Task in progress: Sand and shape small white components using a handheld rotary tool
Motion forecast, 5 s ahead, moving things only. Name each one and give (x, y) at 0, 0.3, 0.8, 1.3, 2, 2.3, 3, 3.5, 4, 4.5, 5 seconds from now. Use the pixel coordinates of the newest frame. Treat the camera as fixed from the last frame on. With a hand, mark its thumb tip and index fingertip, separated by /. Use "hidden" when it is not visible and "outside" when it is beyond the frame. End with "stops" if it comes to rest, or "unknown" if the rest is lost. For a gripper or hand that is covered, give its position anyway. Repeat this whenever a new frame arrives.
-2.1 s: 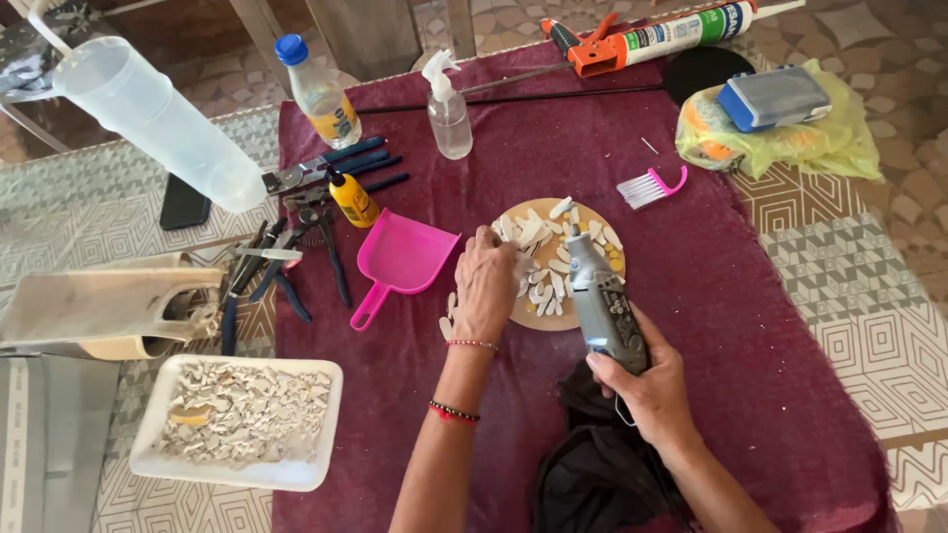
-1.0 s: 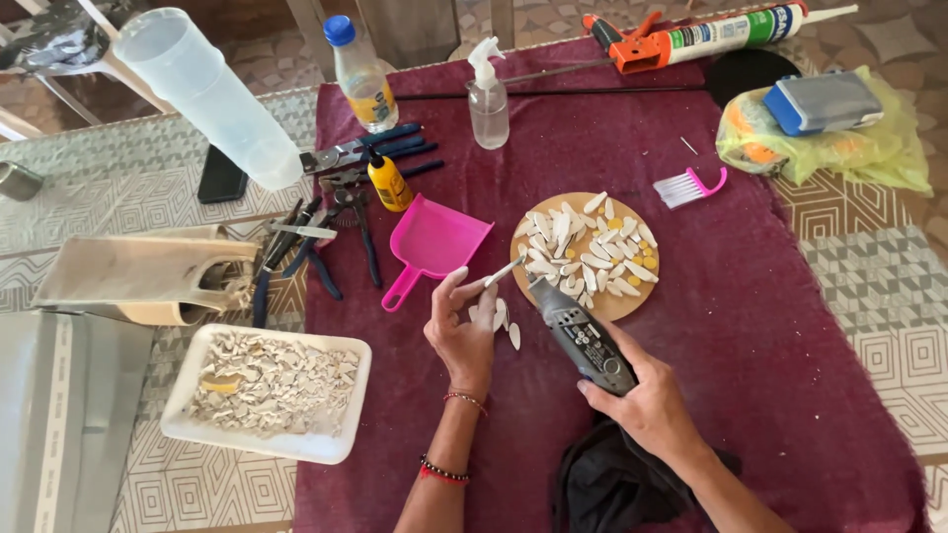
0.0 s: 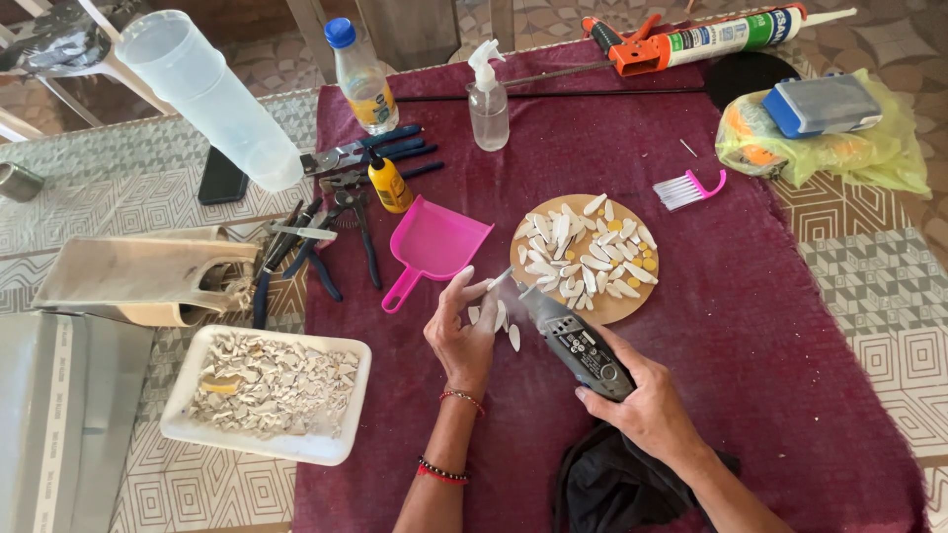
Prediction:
left hand: (495, 289)/(473, 272) (494, 288)/(492, 286) (496, 288)/(491, 294) (495, 287)/(491, 297) (492, 288)/(492, 300) (495, 288)/(491, 298) (497, 287)/(492, 296) (489, 290)/(485, 290) (490, 288)/(433, 262) stops

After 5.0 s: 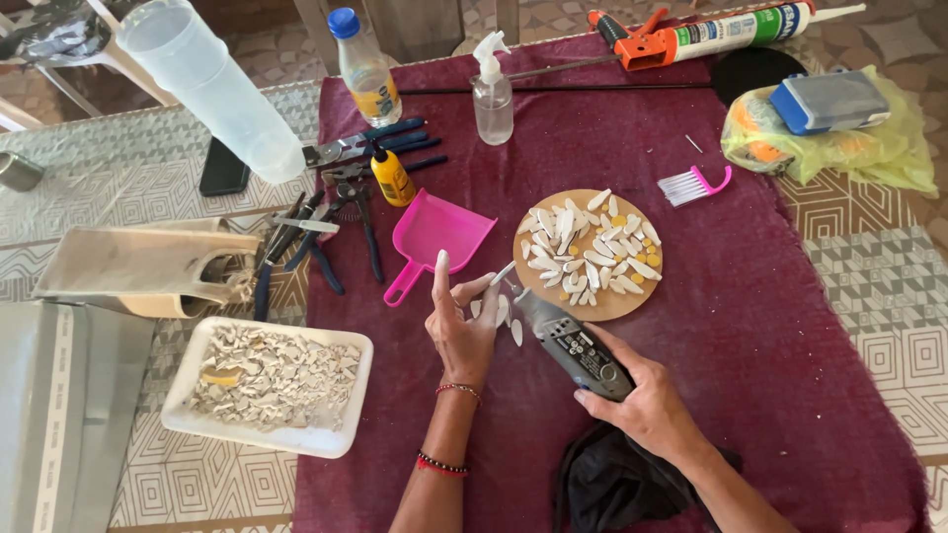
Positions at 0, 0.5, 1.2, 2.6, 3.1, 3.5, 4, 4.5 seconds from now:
left hand: (493, 282)/(443, 255) (494, 282)/(442, 255) (491, 282)/(443, 255) (497, 281)/(470, 253) (504, 283)/(496, 281) stops

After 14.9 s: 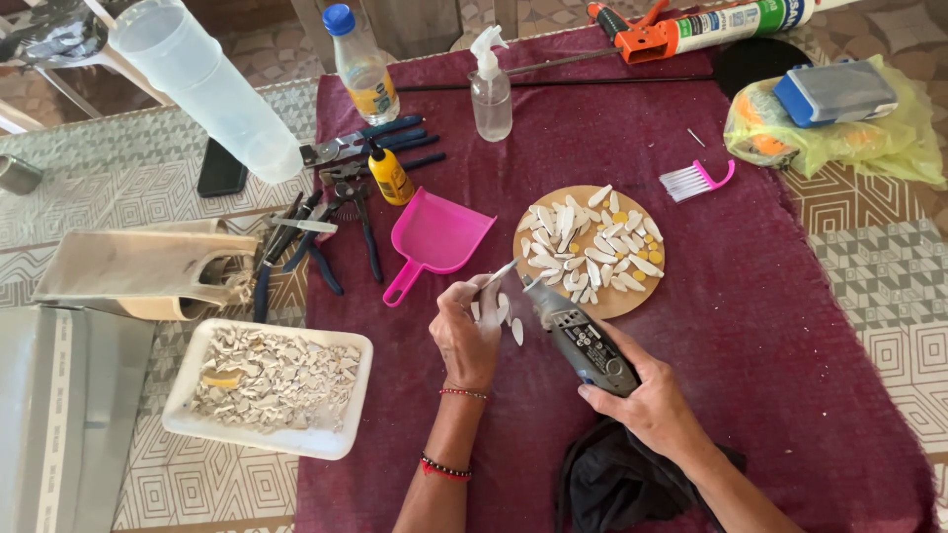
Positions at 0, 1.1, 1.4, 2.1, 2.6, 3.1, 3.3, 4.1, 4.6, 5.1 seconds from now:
left hand: (495, 283)/(473, 292) (492, 284)/(472, 291) (493, 284)/(474, 292) (495, 284)/(479, 292) (495, 283)/(478, 291) (495, 284)/(478, 292) (495, 283)/(480, 292) (501, 280)/(494, 265) stops

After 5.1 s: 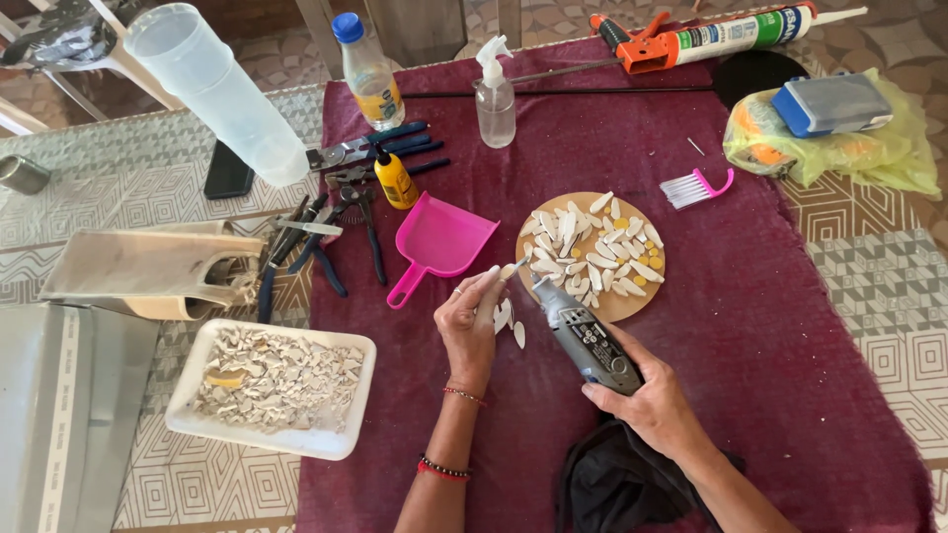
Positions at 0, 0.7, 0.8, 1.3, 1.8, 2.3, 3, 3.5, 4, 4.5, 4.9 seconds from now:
left hand: (504, 283)/(500, 269) (502, 285)/(499, 269) (505, 284)/(502, 271) (504, 287)/(502, 271) (504, 285)/(502, 270) (500, 283)/(496, 267) (499, 279)/(482, 270) (506, 283)/(499, 274) (510, 284)/(499, 290) (505, 286)/(457, 269) (501, 284)/(453, 265)

